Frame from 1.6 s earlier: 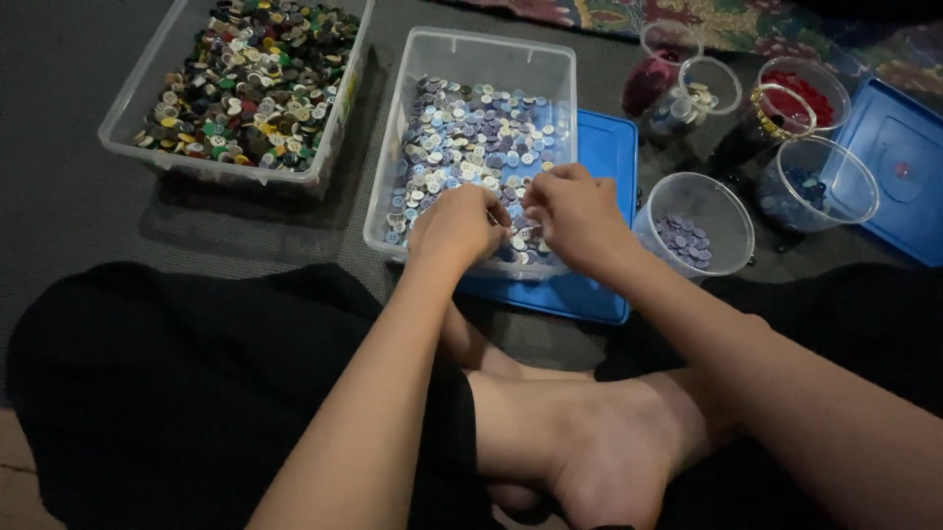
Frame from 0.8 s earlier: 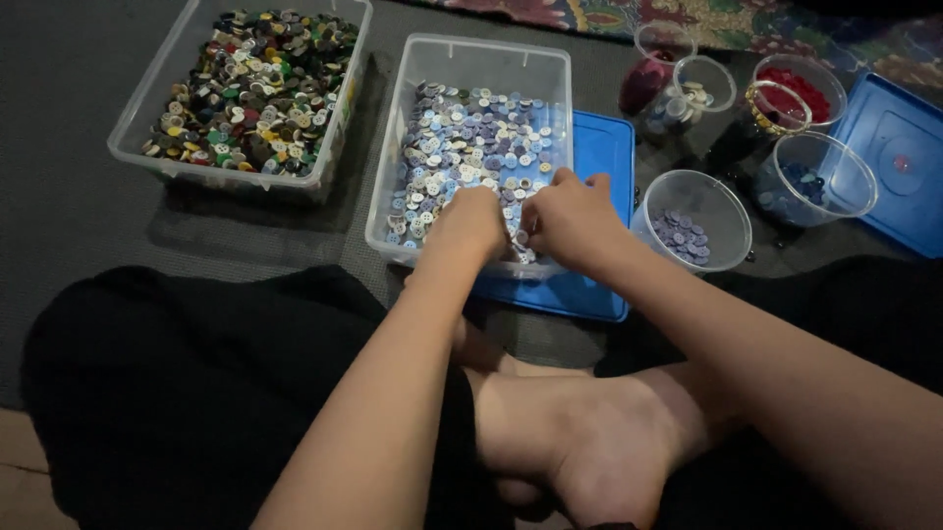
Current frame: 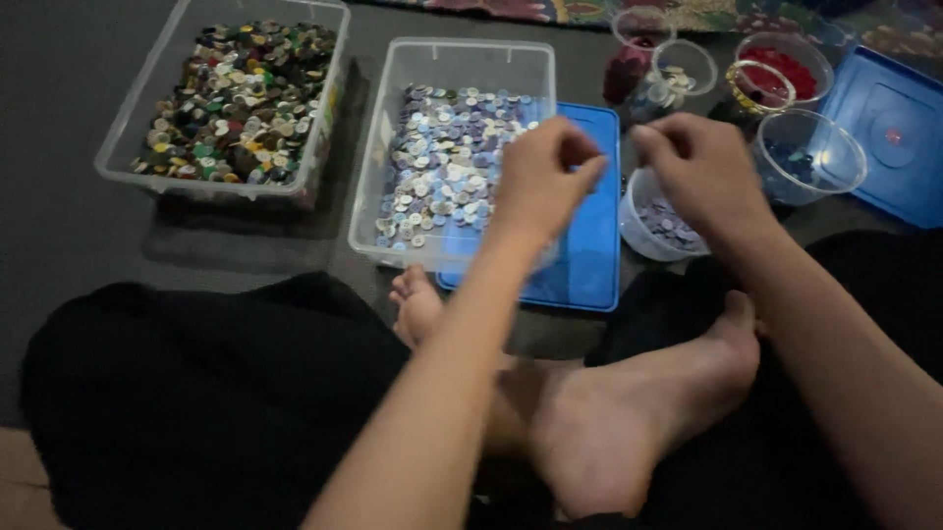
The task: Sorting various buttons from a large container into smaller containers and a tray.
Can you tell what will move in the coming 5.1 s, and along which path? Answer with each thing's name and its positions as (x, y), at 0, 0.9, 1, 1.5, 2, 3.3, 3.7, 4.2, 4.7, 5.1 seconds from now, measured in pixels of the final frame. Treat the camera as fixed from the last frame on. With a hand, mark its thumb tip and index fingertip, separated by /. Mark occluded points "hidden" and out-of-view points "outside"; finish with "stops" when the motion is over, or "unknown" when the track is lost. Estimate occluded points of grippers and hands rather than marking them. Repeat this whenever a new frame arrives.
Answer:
left hand: (598, 165)/(588, 157) (481, 237)/(466, 233) (468, 230)/(460, 227) (466, 221)/(465, 226) (486, 201)/(477, 202) (545, 152)/(550, 146) (494, 187)/(477, 189) (487, 189)/(480, 195) (482, 190)/(482, 197) (460, 194)/(453, 197)
right hand: (642, 134)/(643, 148) (501, 197)/(483, 182) (492, 200)/(481, 187) (487, 203)/(486, 198) (489, 163)/(491, 168) (702, 189)/(700, 171) (570, 195)/(571, 171) (534, 194)/(534, 179) (527, 167)/(529, 158) (518, 215)/(518, 205)

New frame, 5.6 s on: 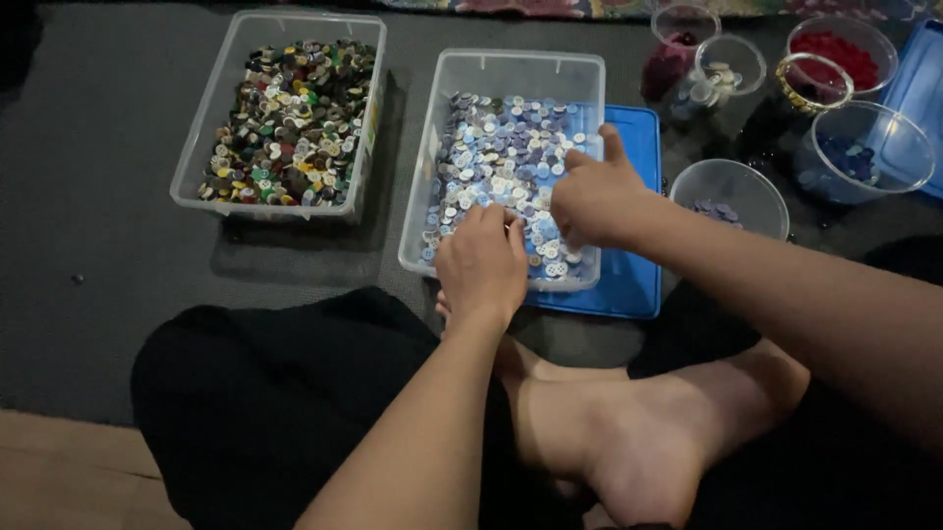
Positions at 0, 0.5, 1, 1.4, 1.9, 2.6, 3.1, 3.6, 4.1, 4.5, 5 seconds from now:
small purple button: hidden hidden hidden hidden (541, 203) (527, 261) (747, 155) hidden hidden hidden hidden
left hand: (518, 224)/(510, 230) (517, 224)/(511, 234) (521, 221)/(516, 232) (524, 205)/(521, 219) (540, 218)/(535, 219) (518, 281)/(519, 271) (520, 265)/(532, 244) (528, 232)/(531, 215) (536, 250)/(531, 241) (523, 239)/(524, 240) (641, 220)/(657, 213)
right hand: (575, 238)/(577, 228) (573, 236)/(577, 230) (578, 223)/(579, 221) (566, 203)/(570, 200) (556, 212)/(545, 197) (542, 276)/(528, 260) (758, 165)/(741, 172) (753, 200)/(756, 188) (703, 218)/(691, 202) (682, 226)/(672, 208) (692, 224)/(687, 218)

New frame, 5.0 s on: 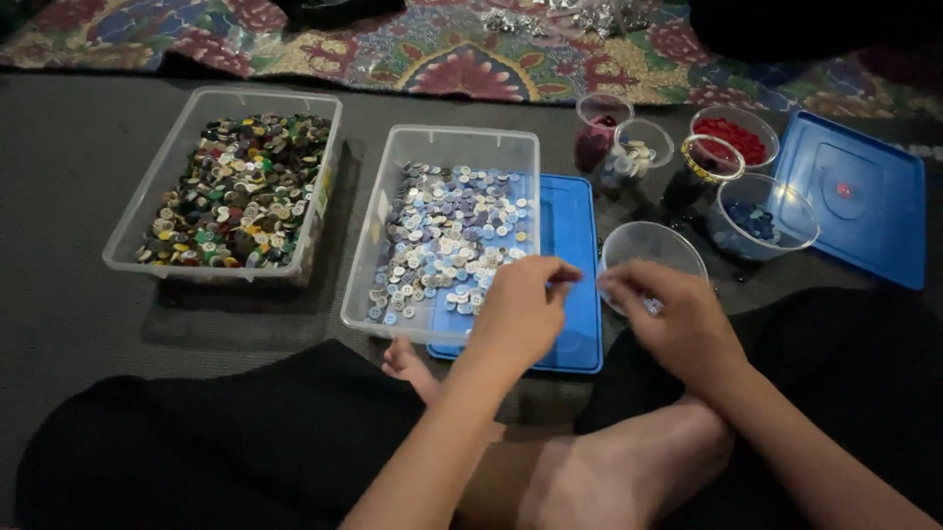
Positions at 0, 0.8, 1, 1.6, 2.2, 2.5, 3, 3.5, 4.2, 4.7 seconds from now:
left hand: (562, 286)/(577, 279) (494, 305)/(495, 306) (494, 295)/(488, 274) (510, 307)/(499, 320) (520, 261)/(536, 254) (441, 268)/(442, 248) (477, 246)/(472, 247) (496, 245)/(500, 272) (447, 239)/(452, 226) (480, 232)/(488, 238)
right hand: (607, 289)/(604, 283) (591, 306)/(585, 301) (594, 296)/(588, 280) (586, 299)/(575, 279) (636, 259)/(638, 278) (633, 252)/(638, 279) (613, 255)/(621, 284) (569, 268)/(567, 250) (632, 255)/(646, 233) (618, 265)/(614, 240)

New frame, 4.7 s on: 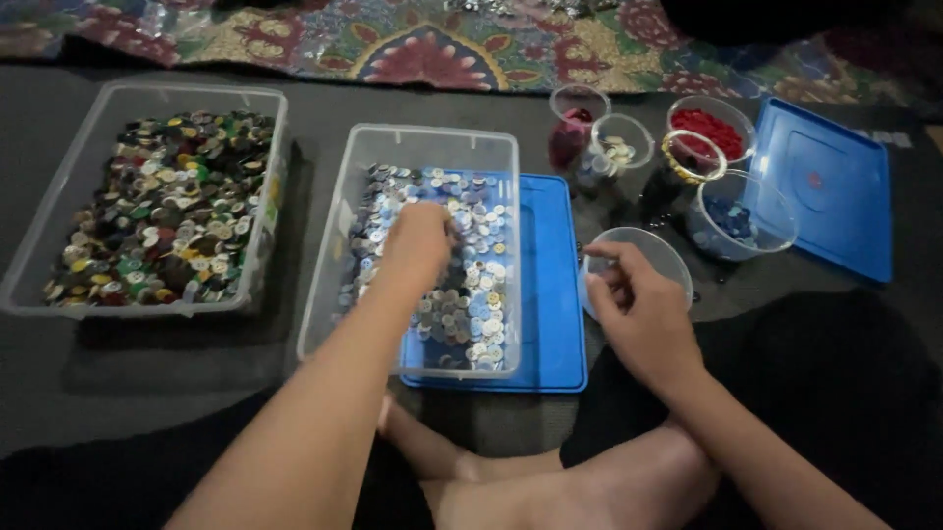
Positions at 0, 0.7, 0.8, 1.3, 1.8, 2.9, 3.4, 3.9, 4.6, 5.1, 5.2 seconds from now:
left hand: (447, 241)/(456, 246) (438, 284)/(447, 271) (439, 284)/(450, 271) (438, 285)/(456, 274) (426, 285)/(448, 271) (539, 257)/(541, 226) (384, 311)/(377, 283) (385, 299)/(374, 284) (383, 294)/(384, 286) (379, 278)/(387, 271) (380, 282)/(387, 273)
right hand: (593, 281)/(588, 255) (460, 298)/(452, 267) (451, 307)/(448, 275) (458, 297)/(453, 287) (471, 285)/(476, 282) (684, 276)/(671, 248) (498, 271)/(482, 254) (459, 263)/(445, 244) (432, 239)/(424, 229) (438, 241)/(428, 223) (433, 254)/(428, 234)

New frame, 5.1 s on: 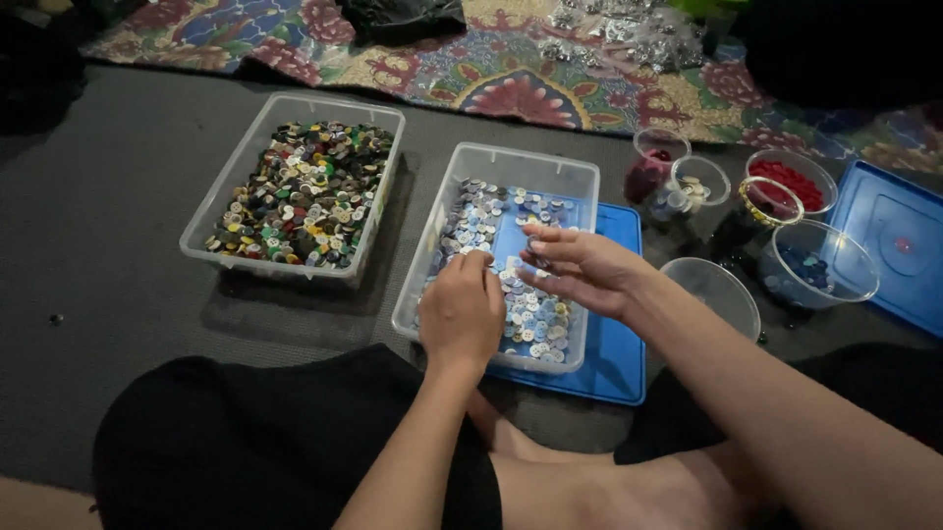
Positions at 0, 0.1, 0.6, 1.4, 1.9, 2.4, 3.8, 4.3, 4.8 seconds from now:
clear tub of blue and white buttons: (505, 253) (505, 253) (505, 253) (505, 253) (505, 253) (525, 269) (554, 289) stops
left hand: (484, 271)/(489, 267) (484, 275)/(488, 268) (484, 282)/(486, 274) (488, 287)/(485, 279) (500, 280)/(484, 260) (499, 314)/(507, 303) (520, 340)/(524, 334) (529, 353)/(534, 348) (535, 340)/(531, 339)
right hand: (536, 246)/(524, 231) (530, 257)/(523, 240) (551, 229)/(550, 205) (707, 300)/(715, 274) (566, 259)/(561, 250) (546, 360)/(544, 372) (557, 353)/(557, 331) (560, 346)/(557, 337) (561, 338)/(556, 309)

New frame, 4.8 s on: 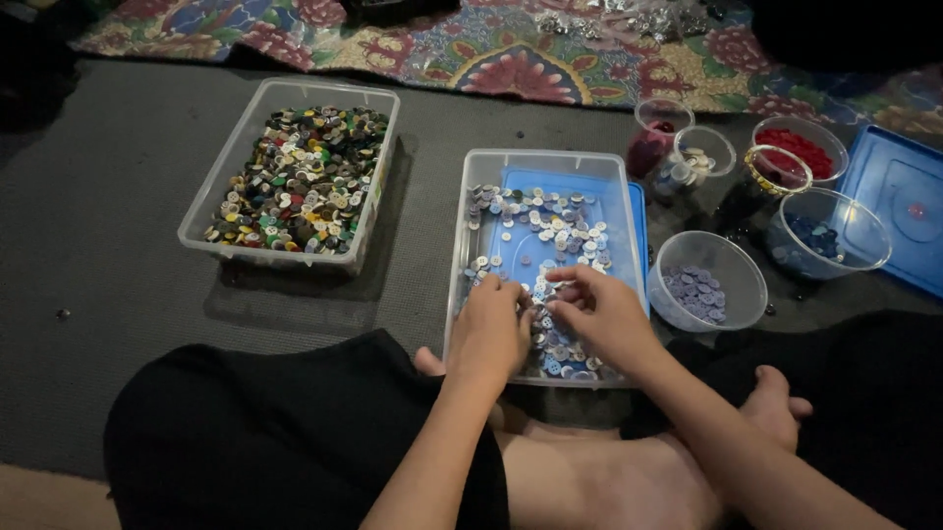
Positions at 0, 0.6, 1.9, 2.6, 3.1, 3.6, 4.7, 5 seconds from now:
left hand: (529, 314)/(525, 314) (542, 307)/(548, 301) (522, 308)/(516, 318) (519, 300)/(515, 307) (540, 282)/(538, 283) (609, 271)/(605, 246) (503, 302)/(495, 296) (504, 304)/(494, 296)
right hand: (554, 311)/(549, 283) (556, 296)/(554, 290) (552, 330)/(549, 319) (546, 318)/(547, 324) (654, 246)/(656, 246) (755, 248)/(757, 246) (571, 286)/(570, 258) (632, 252)/(623, 239)

